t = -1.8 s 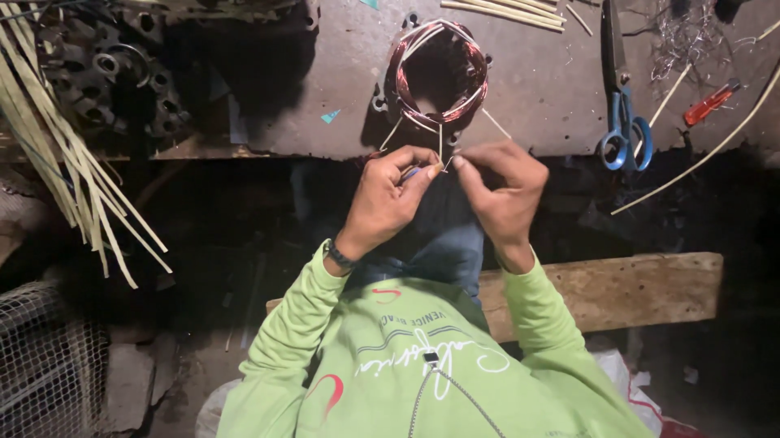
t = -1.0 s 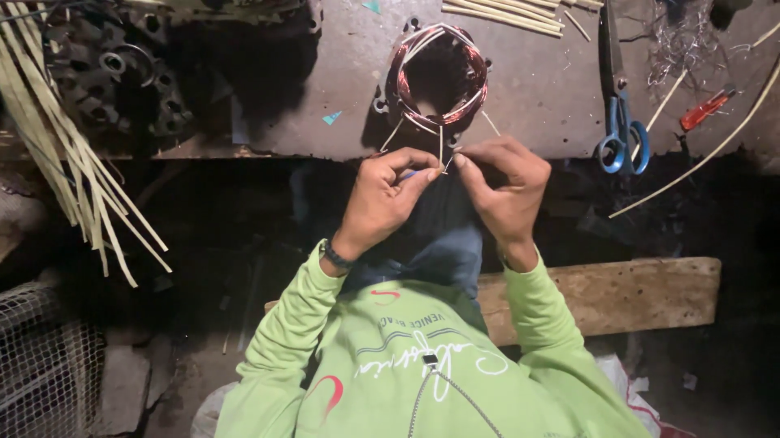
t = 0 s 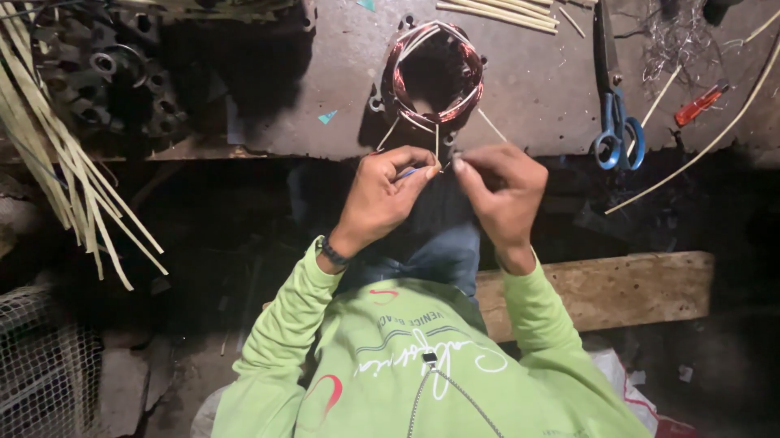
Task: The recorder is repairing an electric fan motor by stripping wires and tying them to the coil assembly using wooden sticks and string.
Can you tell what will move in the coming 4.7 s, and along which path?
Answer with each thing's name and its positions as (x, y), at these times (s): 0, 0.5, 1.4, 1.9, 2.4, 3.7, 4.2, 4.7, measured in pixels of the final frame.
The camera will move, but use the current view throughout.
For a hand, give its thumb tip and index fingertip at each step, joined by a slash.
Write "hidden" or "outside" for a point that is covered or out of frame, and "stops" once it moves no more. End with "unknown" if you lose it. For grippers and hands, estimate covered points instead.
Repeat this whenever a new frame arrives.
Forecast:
blue lead wire: (406, 173) (408, 174) (408, 175) (412, 173) (414, 173) (399, 148) stops
left hand: (431, 170)/(435, 168) (432, 171)/(437, 168) (434, 174)/(439, 167) (432, 171)/(437, 166) (434, 169)/(438, 164) (407, 207)/(399, 147) (303, 219)/(319, 192) (167, 297)/(185, 287)
right hand: (452, 171)/(454, 164) (446, 184)/(450, 173) (462, 167)/(464, 159) (449, 184)/(450, 173) (448, 182)/(449, 171) (496, 77)/(480, 37) (384, 241)/(362, 199) (368, 268)/(358, 241)

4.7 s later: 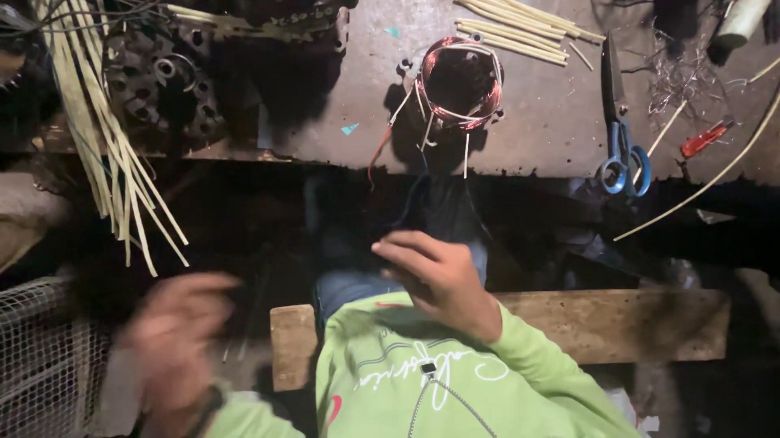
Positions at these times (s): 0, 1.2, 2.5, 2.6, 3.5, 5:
black lead wire: hidden (452, 191) (468, 189) (468, 189) (464, 187) (460, 189)
left hand: (193, 293)/(209, 285) (441, 191)/(448, 184) (461, 177)/(462, 176) (463, 179)/(465, 180) (463, 177)/(465, 174) (456, 188)/(457, 178)
right hand: (385, 275)/(378, 247) (467, 208)/(467, 188) (474, 204)/(476, 196) (474, 203)/(475, 195) (478, 207)/(478, 190) (462, 200)/(468, 174)

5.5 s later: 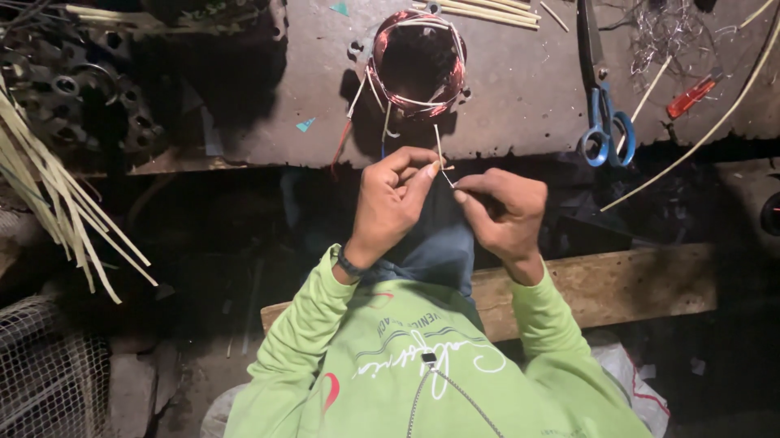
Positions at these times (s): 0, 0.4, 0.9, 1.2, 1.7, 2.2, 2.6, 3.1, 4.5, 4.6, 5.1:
right hand: (459, 192)/(461, 185) (460, 168)/(464, 163) (452, 185)/(454, 176) (465, 156)/(468, 150) (448, 188)/(452, 177) (456, 181)/(460, 173) (460, 177)/(463, 169) (448, 190)/(452, 179) (450, 188)/(453, 179) (468, 177)/(469, 171) (456, 181)/(459, 173)

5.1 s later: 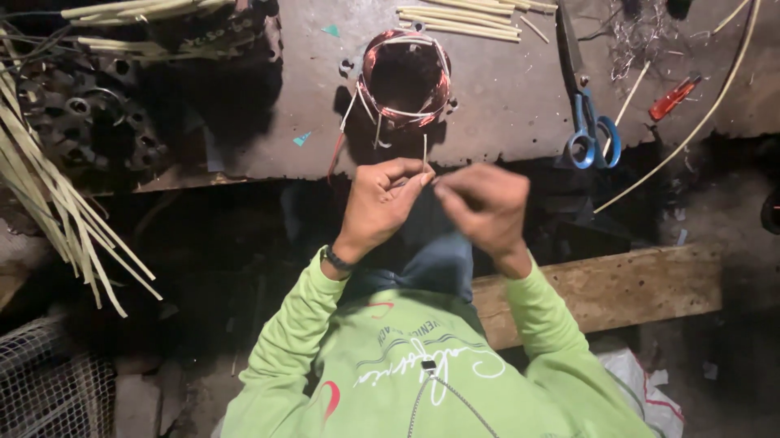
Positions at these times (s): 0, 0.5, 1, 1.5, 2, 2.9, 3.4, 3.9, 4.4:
black lead wire: (424, 176) (425, 175) (427, 174) (416, 185) (408, 190) (237, 257) (275, 232) (341, 242) (339, 245)
cream insulating sleeve tube: hidden hidden hidden hidden hidden (469, 12) (572, 67) (565, 208) (549, 216)
left hand: (424, 178)/(432, 172) (426, 179)/(434, 174) (428, 179)/(434, 176) (428, 198)/(429, 182) (395, 208)/(404, 208) (50, 406)/(70, 387) (199, 314)/(210, 295) (442, 236)/(451, 212) (437, 241)/(448, 211)
right hand: (441, 187)/(443, 180) (450, 180)/(451, 173) (454, 168)/(456, 156) (487, 174)/(496, 155) (450, 161)/(454, 185) (475, 22)/(491, 8) (518, 94)/(516, 89) (476, 218)/(495, 212) (467, 220)/(482, 215)

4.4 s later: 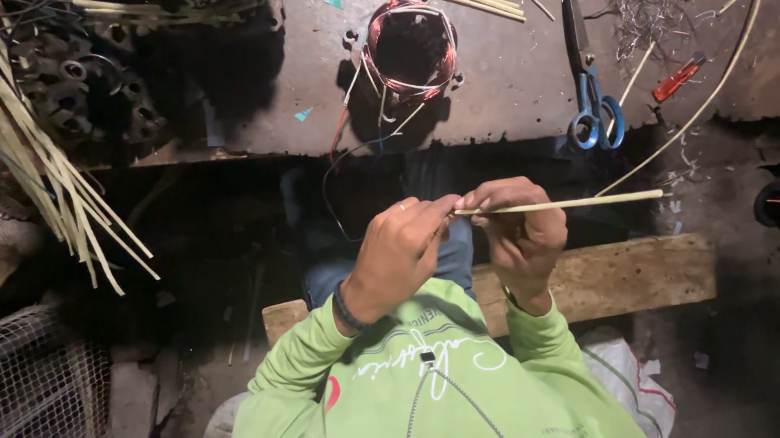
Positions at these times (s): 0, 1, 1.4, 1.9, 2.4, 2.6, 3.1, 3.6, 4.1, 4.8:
black lead wire: (341, 229) (368, 224) (375, 227) (381, 208) (467, 201) (464, 200) (442, 236) (477, 194) (471, 170) (555, 279)
cream insulating sleeve tube: (559, 203) (573, 241) (564, 243) (578, 240) (570, 232) (551, 240) (536, 263) (555, 279) (526, 233) (504, 190)
left hand: (442, 227)/(454, 196) (460, 228)/(447, 228) (471, 233)/(462, 228) (474, 223)/(458, 222) (472, 218)/(458, 209) (482, 224)/(468, 195) (613, 397)/(619, 384) outside (586, 361)/(591, 349) (596, 381)/(624, 372)
right hand: (474, 206)/(490, 201) (492, 219)/(495, 217) (490, 225)/(491, 217) (506, 205)/(504, 202) (504, 202)/(501, 195) (488, 206)/(488, 197) (500, 244)/(519, 220) (500, 216)/(526, 220) (489, 194)/(509, 192) (465, 143)/(477, 141)

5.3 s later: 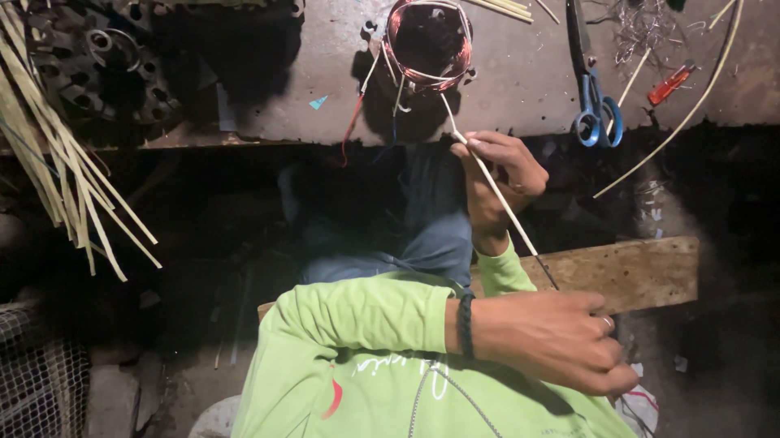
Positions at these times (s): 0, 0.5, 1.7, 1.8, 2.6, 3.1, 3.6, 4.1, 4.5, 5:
copper-wound motor stator: (428, 43) (428, 43) (428, 43) (428, 43) (428, 43) (428, 43) (428, 43) (428, 43) (431, 46) (390, 25)
black lead wire: (550, 276) (548, 281) (546, 277) (546, 275) (508, 289) (484, 269) (483, 263) hidden hidden hidden
cream insulating sleeve tube: (500, 196) (500, 201) (502, 199) (499, 195) (476, 198) (459, 182) (462, 177) (471, 132) stops
left hand: (586, 380)/(632, 371) (577, 397)/(619, 374) (598, 382)/(617, 366) (595, 381)/(624, 367) (461, 156)/(478, 155) (441, 134)/(461, 134) (447, 135)/(461, 128) (385, 116)/(395, 115) (393, 85)/(376, 26) (441, 180)/(434, 130)
right hand: (452, 144)/(474, 140) (454, 131)/(469, 131) (462, 145)/(481, 147) (455, 146)/(479, 150) (511, 287)/(505, 253) (489, 282)/(476, 278) (489, 280)/(474, 281) (470, 259)/(450, 252) (422, 184)/(451, 111) (521, 14)/outside

